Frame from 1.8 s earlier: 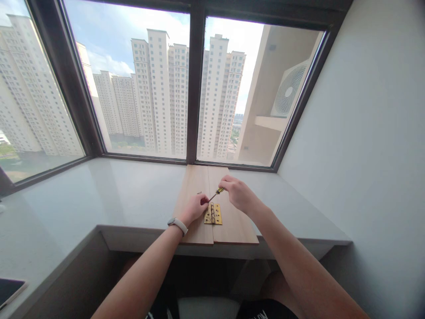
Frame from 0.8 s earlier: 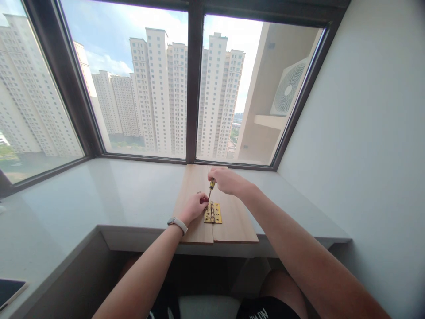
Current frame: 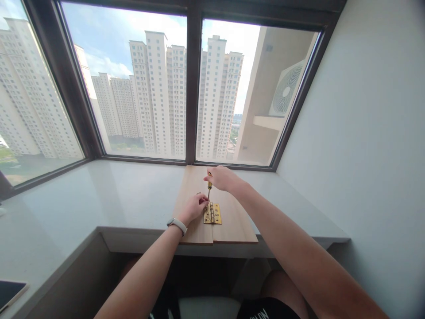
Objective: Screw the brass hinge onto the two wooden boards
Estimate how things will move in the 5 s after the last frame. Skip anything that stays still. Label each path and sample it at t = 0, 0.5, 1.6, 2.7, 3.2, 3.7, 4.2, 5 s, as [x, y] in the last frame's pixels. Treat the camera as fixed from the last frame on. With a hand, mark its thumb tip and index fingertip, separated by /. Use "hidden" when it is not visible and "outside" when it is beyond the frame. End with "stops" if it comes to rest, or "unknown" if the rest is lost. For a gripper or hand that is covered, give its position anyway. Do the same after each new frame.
left hand: [209, 202]/[209, 203] [208, 203]/[209, 203] [208, 202]/[209, 203] [209, 202]/[210, 204] [209, 202]/[209, 203] [203, 205]/[209, 202] [214, 222]/[211, 198] [215, 219]/[211, 199]
right hand: [205, 178]/[211, 179] [208, 178]/[208, 179] [202, 178]/[211, 177] [204, 178]/[213, 179] [212, 178]/[207, 178] [210, 178]/[210, 179] [209, 178]/[209, 179] [214, 180]/[210, 181]

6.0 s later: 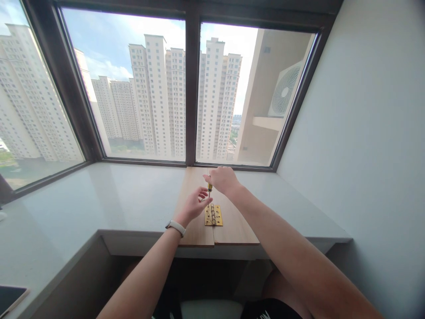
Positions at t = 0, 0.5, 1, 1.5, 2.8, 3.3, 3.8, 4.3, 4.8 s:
left hand: [212, 197]/[209, 193] [213, 188]/[213, 186] [214, 188]/[214, 182] [214, 186]/[214, 184] [217, 186]/[213, 186] [213, 186]/[212, 185] stops
right hand: [203, 175]/[213, 179] [211, 181]/[208, 179] [209, 180]/[214, 180] [208, 174]/[216, 180] [208, 174]/[216, 181] [210, 181]/[209, 180] [211, 181]/[213, 181] [206, 175]/[212, 180] [209, 182]/[210, 180]

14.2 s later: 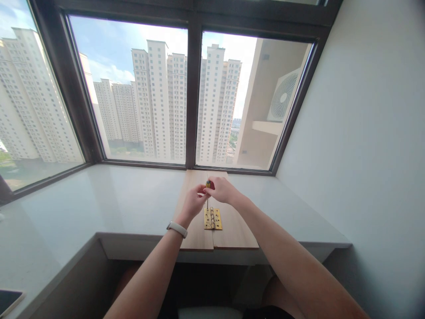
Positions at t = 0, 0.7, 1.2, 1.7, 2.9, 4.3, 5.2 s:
yellow and black screwdriver: [208, 191] [238, 197] [246, 203] [251, 207] [224, 227] [227, 191] [221, 191]
small metal screw: hidden hidden [204, 195] [215, 204] [219, 207] stops
left hand: [210, 193]/[211, 191] [203, 202]/[204, 203] [206, 198]/[207, 200] [214, 202]/[217, 204] [217, 206]/[220, 206] [219, 209]/[220, 206] [218, 209]/[219, 207]
right hand: [207, 189]/[210, 189] [238, 190]/[244, 197] [248, 198]/[251, 203] [247, 202]/[246, 204] [221, 227]/[218, 226] [229, 179]/[229, 186] [220, 177]/[218, 179]

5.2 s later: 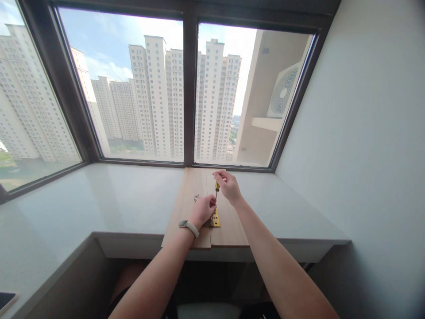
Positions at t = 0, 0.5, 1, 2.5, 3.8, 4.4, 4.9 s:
left hand: [215, 207]/[217, 205] [219, 197]/[216, 192] [219, 193]/[220, 191] [222, 197]/[221, 186] [220, 190]/[221, 188] [223, 192]/[219, 187] [220, 189]/[220, 185]
right hand: [216, 174]/[214, 177] [210, 179]/[214, 182] [220, 180]/[217, 180] [217, 181]/[221, 186] [217, 182]/[219, 181] [215, 179]/[221, 183] [219, 181]/[215, 183]

